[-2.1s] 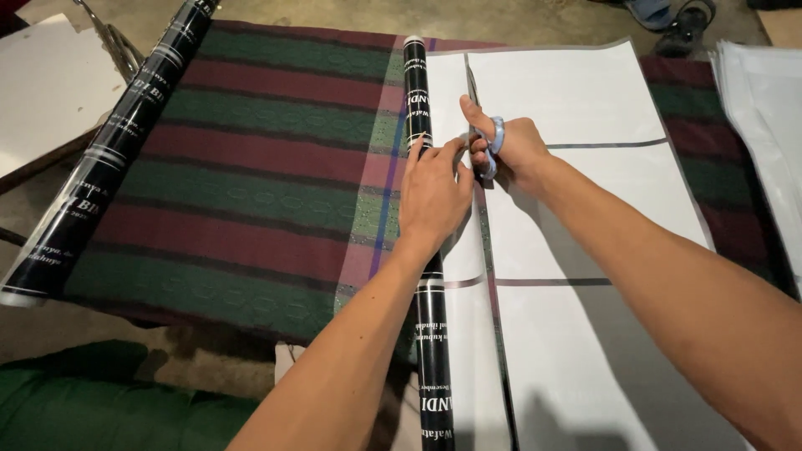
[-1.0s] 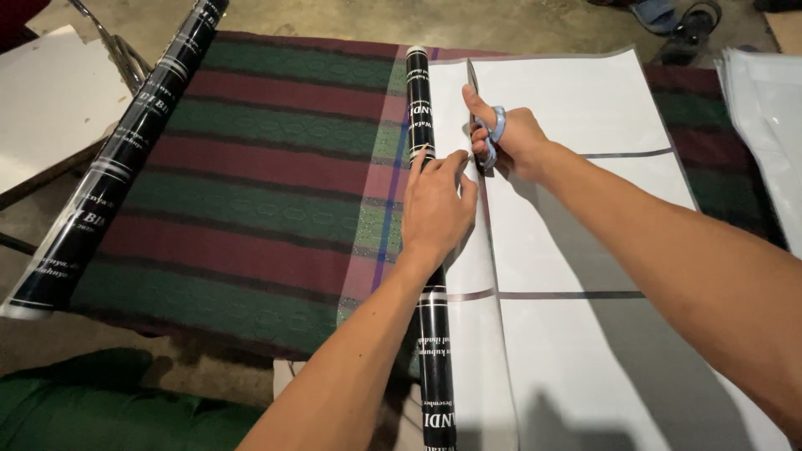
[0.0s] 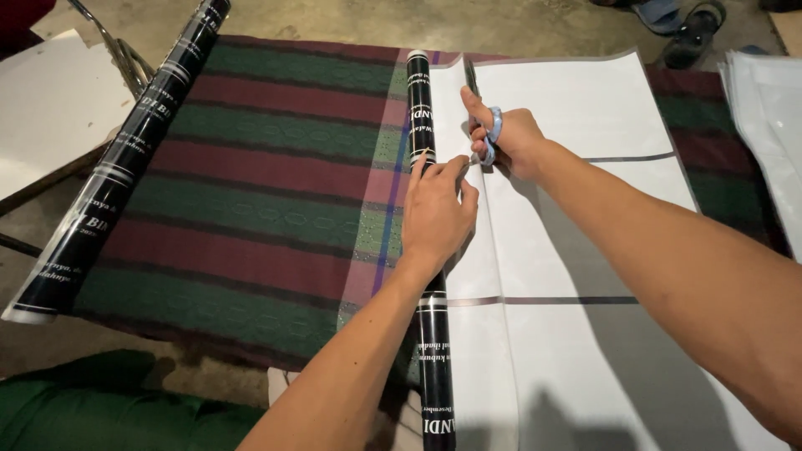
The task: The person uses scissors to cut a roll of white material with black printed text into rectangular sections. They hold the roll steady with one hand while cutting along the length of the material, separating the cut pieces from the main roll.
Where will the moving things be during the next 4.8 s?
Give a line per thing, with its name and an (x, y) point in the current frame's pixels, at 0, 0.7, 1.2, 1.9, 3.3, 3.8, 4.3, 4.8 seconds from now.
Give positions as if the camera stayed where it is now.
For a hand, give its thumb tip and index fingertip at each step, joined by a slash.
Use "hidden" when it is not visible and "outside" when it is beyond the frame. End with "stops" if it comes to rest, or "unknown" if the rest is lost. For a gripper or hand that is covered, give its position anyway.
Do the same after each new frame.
scissors with light blue handles: (479, 110) (554, 120) (713, 182) (780, 233) outside outside (725, 181) (522, 222)
slim black roll with white lettering: (429, 251) (436, 256) (462, 237) (462, 237) (462, 237) (462, 237) (450, 249) (458, 240)
white three-panel sheet: (594, 228) (594, 228) (588, 234) (656, 250) outside outside outside outside
left hand: (465, 183)/(467, 161) (497, 193)/(494, 164) (534, 197)/(502, 153) (568, 204)/(545, 137) outside outside/(794, 166) (493, 180)/(481, 141) (472, 243)/(449, 188)
right hand: (460, 89)/(470, 130) (521, 158)/(553, 156) (700, 242)/(730, 232) (762, 295)/(798, 275) outside outside (701, 239)/(741, 215) (500, 273)/(529, 246)

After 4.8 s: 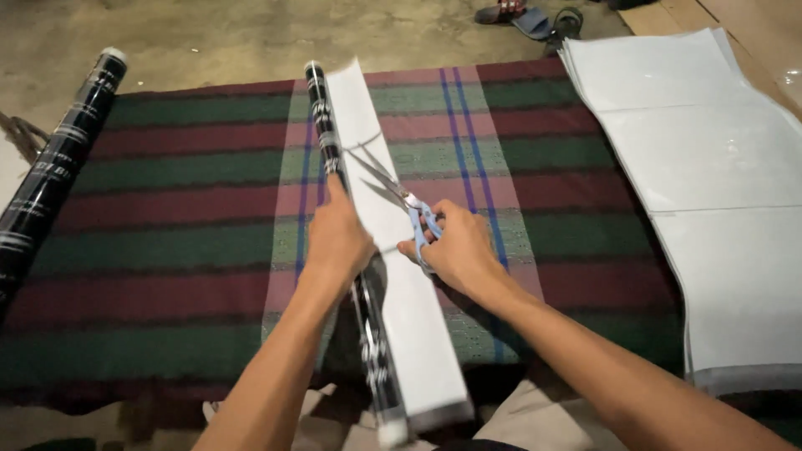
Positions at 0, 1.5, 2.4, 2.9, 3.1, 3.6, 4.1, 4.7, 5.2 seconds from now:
scissors with light blue handles: (411, 203) (461, 169) (543, 98) (427, 199) (418, 232) (400, 232) (392, 226) (388, 225) (386, 222)
slim black roll with white lettering: (347, 225) (272, 170) (331, 116) (332, 104) (321, 88) (316, 88) (311, 96) stops
white three-panel sheet with clear borders: hidden (369, 140) (436, 94) (433, 86) (423, 78) (417, 76) (410, 76) stops
left hand: (372, 230)/(342, 186) (275, 224)/(254, 191) (362, 209)/(346, 170) (358, 179)/(342, 139) (347, 159)/(334, 123) (344, 156)/(329, 123) stops
right hand: (402, 251)/(425, 224) (457, 216)/(472, 195) (542, 147)/(563, 127) (398, 238)/(422, 241) (393, 257)/(412, 281) (383, 237)/(396, 276) (370, 235)/(390, 268) (365, 235)/(396, 268) (366, 232)/(389, 267)

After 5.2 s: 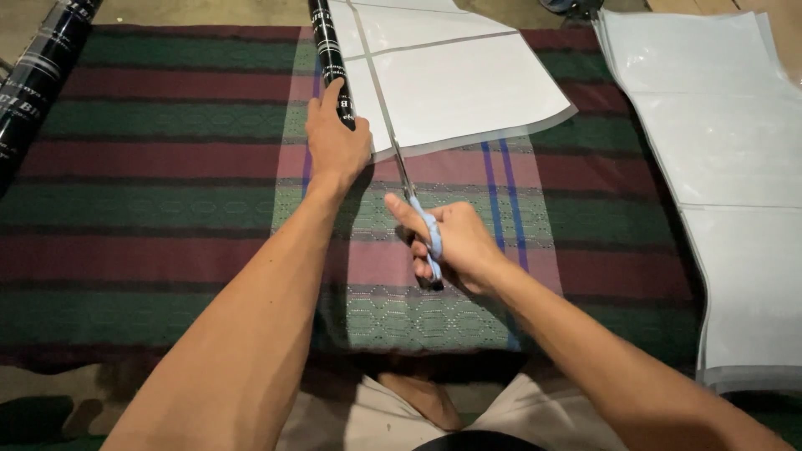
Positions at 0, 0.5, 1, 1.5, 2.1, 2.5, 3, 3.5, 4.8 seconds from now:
scissors with light blue handles: (410, 192) (403, 180) (407, 175) (404, 170) (404, 168) (401, 168) (397, 163) (395, 155) (444, 109)
slim black roll with white lettering: (327, 43) (327, 44) (327, 49) (327, 56) (328, 62) (327, 68) (330, 78) stops
white three-panel sheet with clear borders: (439, 29) (439, 29) (440, 34) (442, 36) (447, 44) (448, 49) (449, 55) stops
left hand: (354, 117)/(338, 80) (354, 118)/(338, 80) (357, 133)/(340, 92) (355, 139)/(336, 96) (360, 153)/(338, 110) (361, 162)/(338, 116) (362, 171)/(339, 125) (363, 181)/(338, 133) (350, 139)/(324, 91)
right hand: (386, 201)/(409, 242) (378, 189)/(402, 222) (382, 173)/(402, 213) (380, 170)/(402, 209) (380, 166)/(402, 209) (376, 168)/(400, 209) (374, 171)/(396, 204) (367, 153)/(397, 192) (418, 164)/(471, 135)

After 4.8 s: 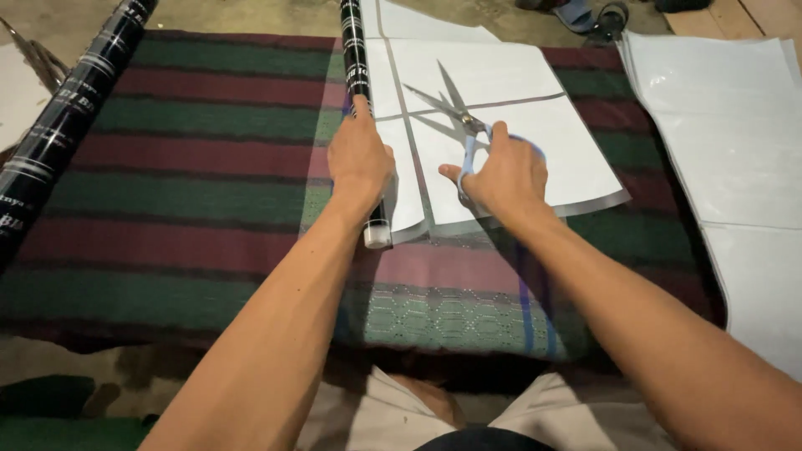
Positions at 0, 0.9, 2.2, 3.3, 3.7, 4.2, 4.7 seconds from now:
scissors with light blue handles: (469, 123) (452, 182) (410, 158) (415, 158) (419, 196) (412, 156) (411, 161)
slim black roll with white lettering: (358, 94) (351, 116) (347, 119) (347, 127) (345, 154) stops
white three-panel sheet with clear borders: (474, 74) (476, 85) (467, 83) (468, 86) (471, 109) stops
left hand: (377, 147)/(356, 101) (426, 172)/(372, 146) (396, 161)/(369, 148) (398, 182)/(367, 156) (406, 205)/(363, 186) (402, 156)/(374, 142) (399, 161)/(371, 152)
right hand: (441, 174)/(493, 148) (434, 172)/(447, 217) (389, 154)/(401, 189) (397, 158)/(410, 194) (400, 202)/(416, 241) (386, 149)/(410, 188) (390, 157)/(410, 195)

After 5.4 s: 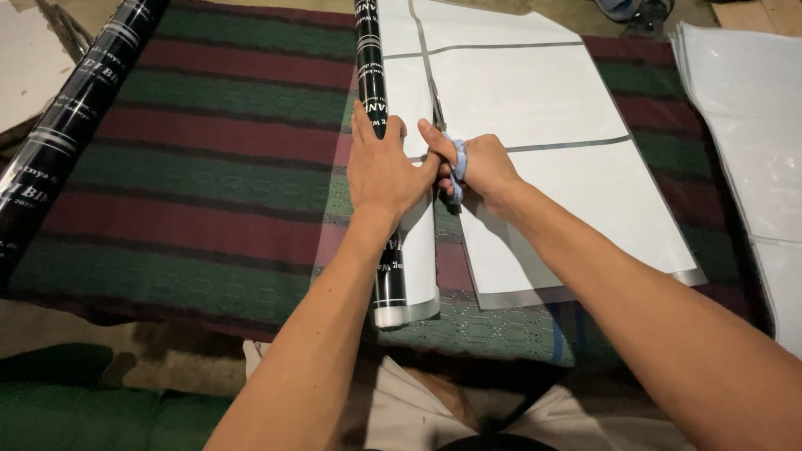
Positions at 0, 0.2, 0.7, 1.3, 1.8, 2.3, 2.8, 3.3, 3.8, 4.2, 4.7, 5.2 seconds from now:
scissors with light blue handles: (444, 135) (444, 127) (443, 120) (487, 80) (516, 145) (514, 158) (476, 181) (455, 159) (455, 155) (457, 141) (453, 129) (450, 125)
slim black roll with white lettering: (376, 138) (376, 139) (376, 138) (374, 137) (383, 166) (385, 188) stops
white three-panel sheet with clear borders: (519, 96) (519, 96) (519, 96) (519, 96) (546, 130) (556, 158) (550, 154) stops
left hand: (436, 151)/(403, 140) (432, 150)/(404, 140) (432, 150)/(402, 142) (433, 151)/(401, 141) (453, 192)/(406, 174) (458, 164)/(413, 135) (450, 149)/(417, 130) (441, 145)/(416, 139) (440, 146)/(416, 141) (446, 134)/(417, 146) (439, 143)/(416, 147) (437, 143)/(414, 148)
right hand: (416, 126)/(435, 166) (417, 115)/(436, 158) (415, 113)/(435, 150) (467, 135)/(512, 113) (478, 189)/(538, 176) (473, 186)/(511, 199) (462, 163)/(463, 219) (430, 154)/(439, 191) (430, 153)/(440, 190) (430, 131)/(443, 173) (424, 113)/(436, 162) (415, 115)/(434, 160)

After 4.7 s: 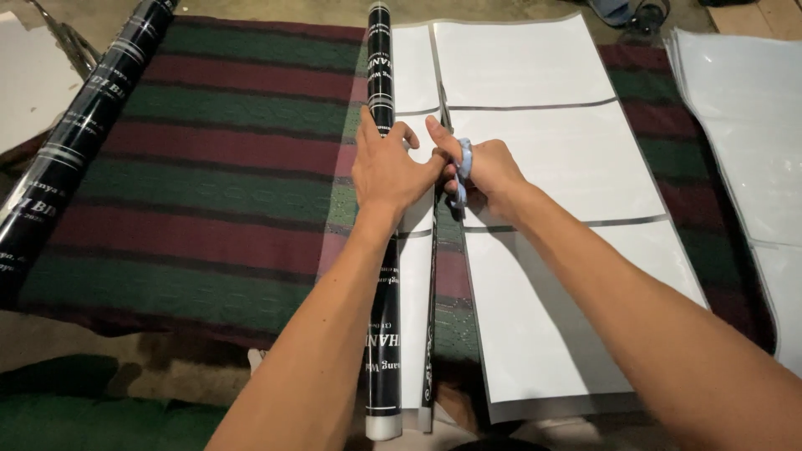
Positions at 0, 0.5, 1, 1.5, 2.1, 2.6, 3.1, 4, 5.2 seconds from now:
scissors with light blue handles: (451, 138) (448, 134) (482, 126) (506, 136) (498, 156) (461, 153) (450, 133) (446, 116) (444, 103)
slim black roll with white lettering: (382, 198) (381, 197) (382, 198) (380, 218) (378, 227) stops
white three-panel sheet with clear borders: (546, 162) (546, 162) (546, 162) (552, 178) (549, 185) (556, 181) stops
left hand: (438, 152)/(415, 156) (436, 151)/(413, 157) (440, 155)/(413, 154) (415, 171)/(397, 155) (449, 159)/(401, 135) (437, 145)/(413, 156) (439, 148)/(414, 160) (432, 144)/(412, 163) (429, 144)/(413, 164)
right hand: (423, 123)/(435, 171) (414, 125)/(433, 168) (469, 158)/(489, 179) (475, 180)/(534, 168) (464, 173)/(492, 197) (440, 137)/(449, 186) (427, 119)/(445, 159) (422, 99)/(441, 141) (420, 85)/(437, 127)

